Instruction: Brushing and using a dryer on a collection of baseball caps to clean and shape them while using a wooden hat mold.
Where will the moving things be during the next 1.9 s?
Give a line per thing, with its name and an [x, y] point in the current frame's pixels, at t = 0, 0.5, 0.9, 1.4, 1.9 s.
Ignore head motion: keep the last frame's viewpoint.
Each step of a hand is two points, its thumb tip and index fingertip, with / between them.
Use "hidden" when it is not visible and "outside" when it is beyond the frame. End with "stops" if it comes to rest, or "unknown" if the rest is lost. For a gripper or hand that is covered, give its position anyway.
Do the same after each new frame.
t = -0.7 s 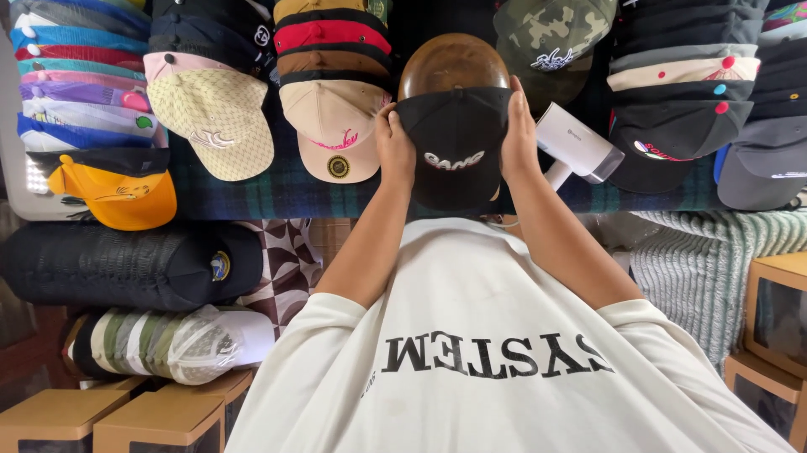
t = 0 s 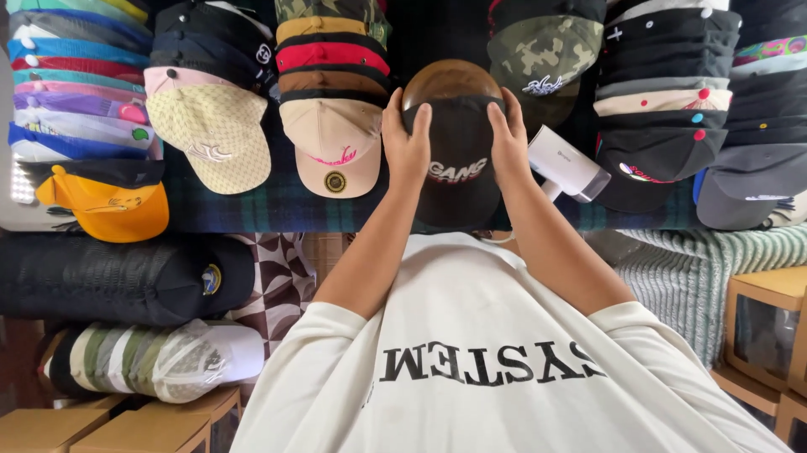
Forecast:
black baseball cap with white GANG lettering: [455, 162] [452, 164] [452, 159] [455, 140] [452, 215]
left hand: [423, 104]/[397, 89] [397, 110]/[399, 90] [396, 95]/[411, 79] [394, 83]/[416, 71] [389, 125]/[406, 125]
right hand: [493, 104]/[504, 87] [484, 116]/[510, 89] [510, 82]/[490, 73] [506, 70]/[481, 60] [516, 134]/[497, 128]

